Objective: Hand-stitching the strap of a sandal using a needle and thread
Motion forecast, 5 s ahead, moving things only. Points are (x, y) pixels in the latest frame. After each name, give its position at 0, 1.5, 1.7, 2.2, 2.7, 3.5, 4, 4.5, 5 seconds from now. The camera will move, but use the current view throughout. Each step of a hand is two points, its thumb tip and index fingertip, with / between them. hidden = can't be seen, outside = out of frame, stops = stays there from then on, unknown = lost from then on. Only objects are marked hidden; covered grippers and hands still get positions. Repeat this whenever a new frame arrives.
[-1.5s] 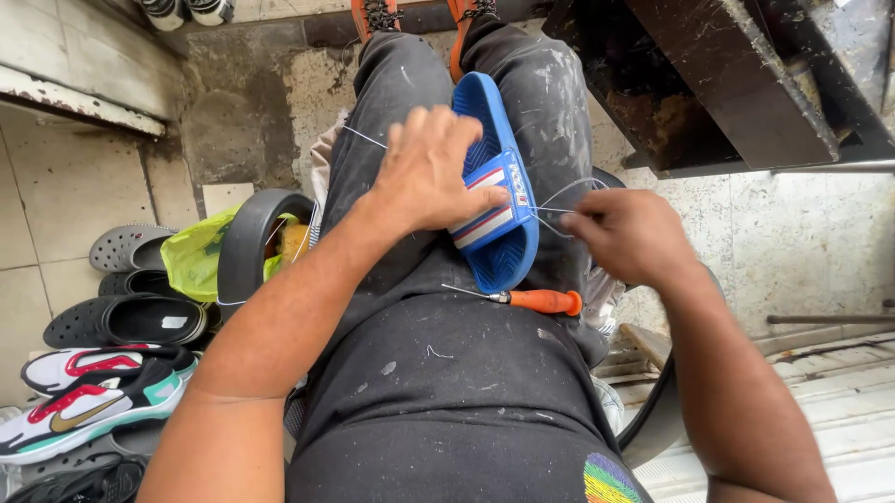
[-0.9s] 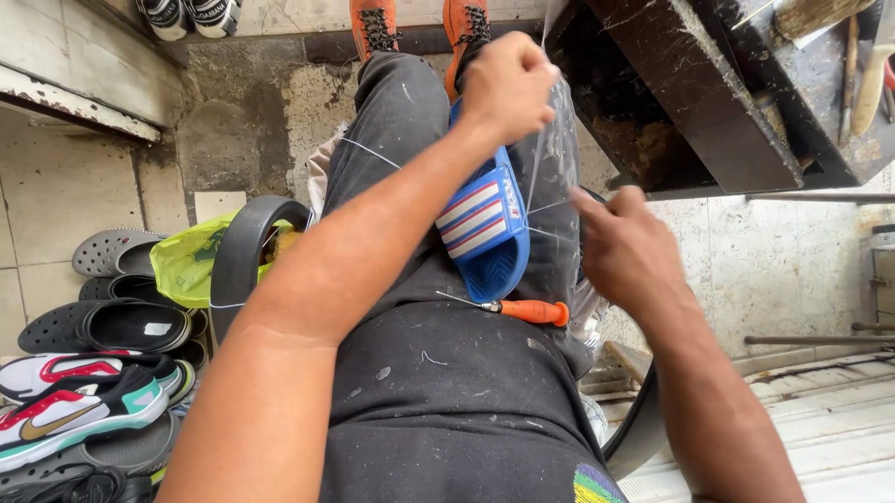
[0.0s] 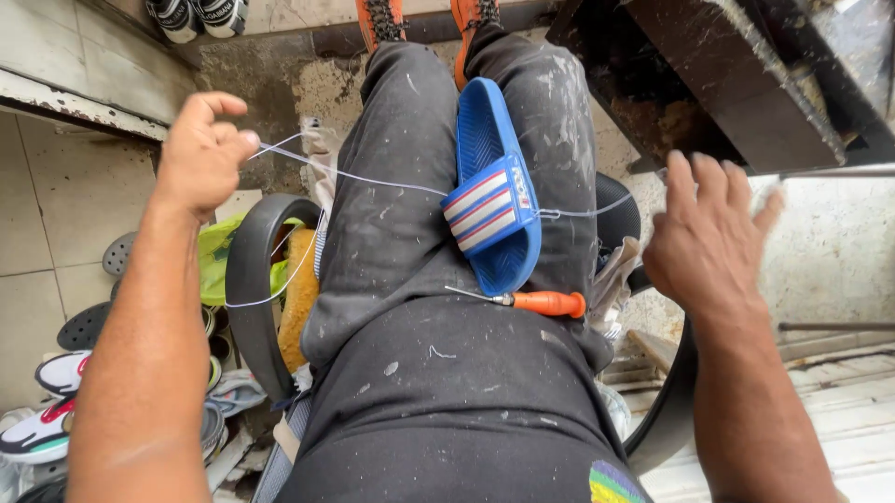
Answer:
orange-handled stitching awl: (523, 300) (589, 322) (620, 287) (600, 275) (608, 261) (614, 249) (616, 243) (613, 239) (611, 228)
white thread: (406, 186) (538, 220) stops
left hand: (246, 131)/(240, 108) (518, 228)/(504, 175) (510, 229)/(499, 179) (508, 228)/(494, 186) stops
right hand: (654, 226)/(658, 176) (598, 340)/(604, 330) (633, 318)/(623, 273) (614, 291)/(598, 266) (612, 278)/(594, 242) (618, 259)/(598, 239) (622, 254)/(603, 231) (616, 246)/(598, 228) (615, 232)/(594, 215)

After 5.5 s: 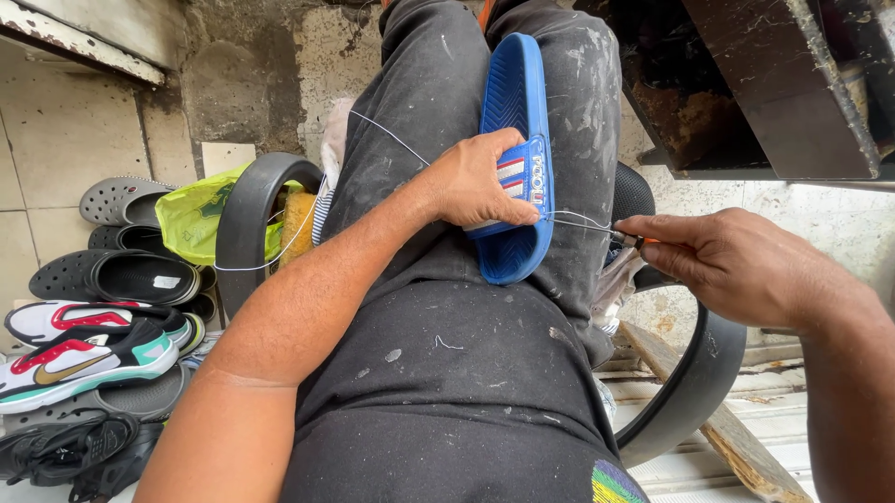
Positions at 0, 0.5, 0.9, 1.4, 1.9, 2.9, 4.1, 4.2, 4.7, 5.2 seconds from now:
blue slide sandal with striped strap: (516, 162) (515, 163) (513, 161) (522, 162) (516, 140) (525, 190) (521, 188) (524, 189) (526, 199) (517, 186)
orange-handled stitching awl: (640, 242) (633, 229) (611, 238) (625, 224) (617, 201) (649, 221) (645, 231) (645, 237) (749, 222) (523, 299)
white thread: (561, 212) (561, 212) (561, 212) (561, 212) (561, 212) (517, 248) (434, 136) (436, 138) (577, 210) (584, 193)
left hand: (531, 220)/(516, 175) (533, 226)/(511, 181) (529, 226)/(499, 178) (553, 214)/(523, 140) (509, 261)/(520, 203) (509, 270)/(506, 267) (530, 233)/(539, 218) (530, 240)/(539, 230) (530, 273)/(538, 263) (497, 240)/(494, 152)
right hand: (645, 246)/(622, 227) (630, 228)/(590, 216) (609, 234)/(564, 222) (573, 213)/(568, 213) (572, 176)/(577, 184) (581, 201)/(593, 215) (571, 212)/(579, 228) (574, 214)/(583, 230) (600, 212)/(674, 224) (524, 302)/(549, 270)

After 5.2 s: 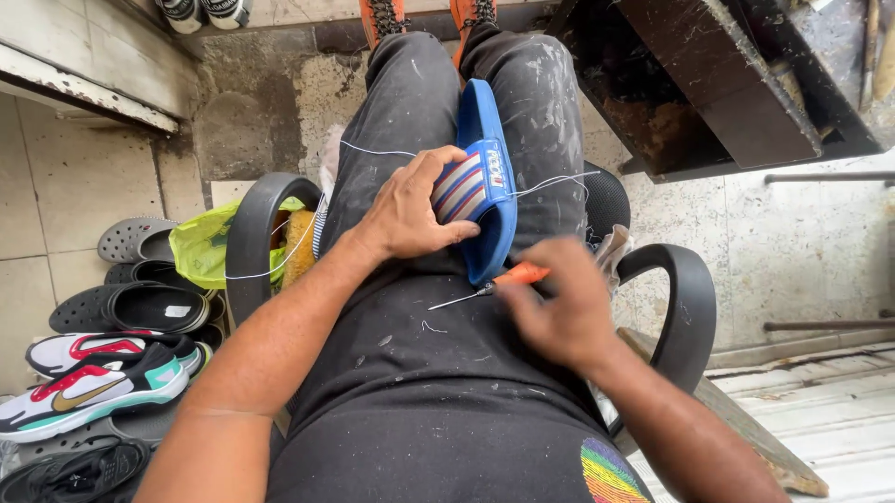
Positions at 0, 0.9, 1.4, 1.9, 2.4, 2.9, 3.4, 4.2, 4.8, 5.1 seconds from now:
blue slide sandal with striped strap: (485, 182) (488, 178) (482, 185) (482, 185) (482, 185) (476, 177) (472, 176) (485, 137) stops
orange-handled stitching awl: (499, 282) (510, 279) (510, 279) (510, 279) (510, 279) (510, 279) (510, 279) (554, 306) (563, 248) (580, 238)
white thread: (545, 183) (529, 191) (543, 200) (545, 193) (535, 194) (383, 173) (377, 176) (523, 182) stops
left hand: (474, 232)/(463, 154) (481, 236)/(478, 159) (535, 113)/(526, 125) (586, 129)/(581, 91) (346, 175)/(337, 158) (246, 124)/(225, 102) (229, 118)/(210, 99) (493, 193)/(488, 152) (486, 201)/(484, 155) (486, 203)/(482, 158)
right hand: (501, 285)/(520, 253) (541, 199)/(535, 193) (589, 204)/(592, 197) (568, 212)/(566, 212) (674, 212)/(674, 231) (500, 240)/(551, 222) (506, 238)/(534, 221) (581, 326)/(578, 311) (575, 276)/(569, 242) (591, 253)/(587, 230)

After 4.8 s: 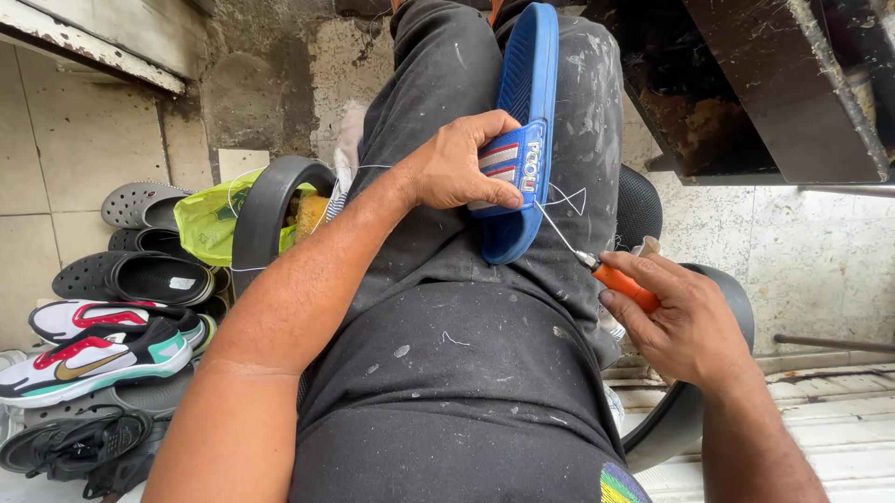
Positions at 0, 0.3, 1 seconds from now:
orange-handled stitching awl: (598, 268) (618, 259) (624, 235)
right hand: (607, 297)/(603, 258) (629, 275)/(624, 246) (620, 230)/(585, 207)

